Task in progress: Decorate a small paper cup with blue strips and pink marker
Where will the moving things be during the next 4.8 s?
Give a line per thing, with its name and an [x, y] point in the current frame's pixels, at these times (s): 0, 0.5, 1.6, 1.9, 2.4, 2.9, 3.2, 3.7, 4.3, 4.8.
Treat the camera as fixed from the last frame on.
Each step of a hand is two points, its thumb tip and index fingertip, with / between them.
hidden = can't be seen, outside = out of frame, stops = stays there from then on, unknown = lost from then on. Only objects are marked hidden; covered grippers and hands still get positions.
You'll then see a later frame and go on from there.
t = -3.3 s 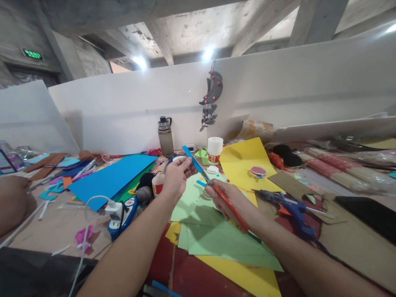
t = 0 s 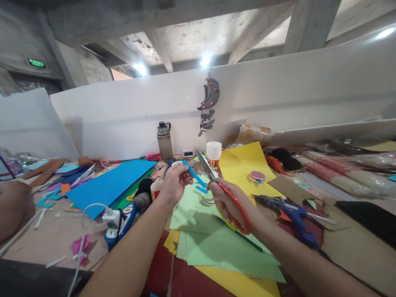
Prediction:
red-handled scissors: [223, 188] [231, 177] [217, 192] stops
blue paper strip: [194, 174] [202, 172] [194, 161] [195, 160] stops
left hand: [190, 166]/[188, 167] [199, 168]/[195, 170] [191, 166]/[189, 164] [192, 166]/[189, 166] [195, 167]/[189, 164] [190, 165]/[188, 168] [190, 164]/[188, 168] [191, 165]/[188, 168] [184, 162]/[188, 163] [189, 164]/[188, 168]
right hand: [209, 182]/[215, 193] [214, 179]/[219, 170] [206, 191]/[206, 193] [205, 191]/[208, 196] stops

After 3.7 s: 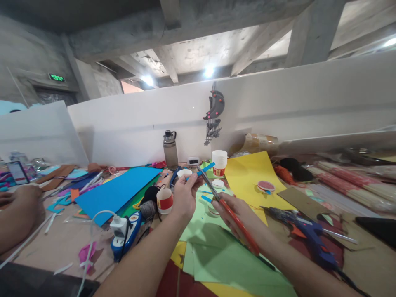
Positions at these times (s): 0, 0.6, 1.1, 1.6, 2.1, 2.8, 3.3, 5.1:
red-handled scissors: [224, 204] [224, 203] [224, 203] [224, 203] [224, 203] [225, 205] [236, 188] [233, 187]
blue paper strip: [204, 169] [204, 170] [204, 169] [205, 169] [205, 170] [204, 174] [198, 182] [202, 171]
right hand: [210, 201]/[215, 207] [210, 200]/[216, 206] [210, 202]/[216, 207] [211, 200]/[215, 207] [210, 201]/[216, 209] [210, 201]/[217, 211] [225, 186]/[224, 196] [224, 187]/[222, 181]

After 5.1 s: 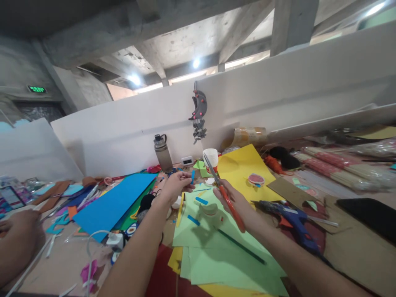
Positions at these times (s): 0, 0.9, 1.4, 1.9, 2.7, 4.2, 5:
red-handled scissors: [222, 189] [236, 185] [220, 197] [219, 199] stops
blue paper strip: [193, 176] [219, 195] [203, 184] [200, 180] stops
left hand: [193, 179]/[192, 177] [222, 192]/[218, 194] [202, 180]/[199, 182] [202, 180]/[199, 182] [201, 179]/[198, 182] [200, 180]/[197, 183] [201, 180]/[195, 180]
right hand: [213, 191]/[212, 184] [219, 186]/[220, 176] [209, 196]/[209, 191] [208, 198]/[208, 199] [208, 200]/[210, 203] stops

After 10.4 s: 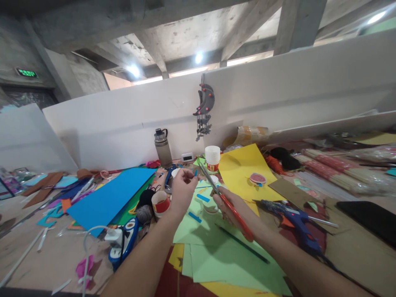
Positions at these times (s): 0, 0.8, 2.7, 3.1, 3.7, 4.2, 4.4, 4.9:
blue paper strip: [196, 172] [197, 173] [204, 175] [203, 175] [199, 173] [196, 173] [199, 172] [203, 174]
left hand: [199, 177]/[193, 176] [197, 174]/[194, 173] [206, 178]/[202, 177] [206, 176]/[201, 178] [202, 177]/[195, 175] [195, 175]/[194, 174] [198, 175]/[195, 172] [207, 179]/[202, 174]

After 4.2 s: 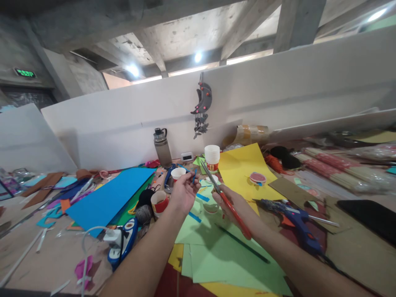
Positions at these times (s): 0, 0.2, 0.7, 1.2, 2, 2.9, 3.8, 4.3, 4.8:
blue paper strip: [196, 172] [198, 172] [203, 174] [203, 175] [201, 174] [200, 174] [200, 174] [196, 175] [205, 176]
left hand: [194, 174]/[193, 173] [197, 175]/[194, 172] [206, 178]/[201, 173] [208, 179]/[203, 174] [206, 178]/[201, 176] [204, 178]/[200, 179] [203, 177]/[199, 174] [204, 175]/[201, 175] [206, 179]/[200, 179]

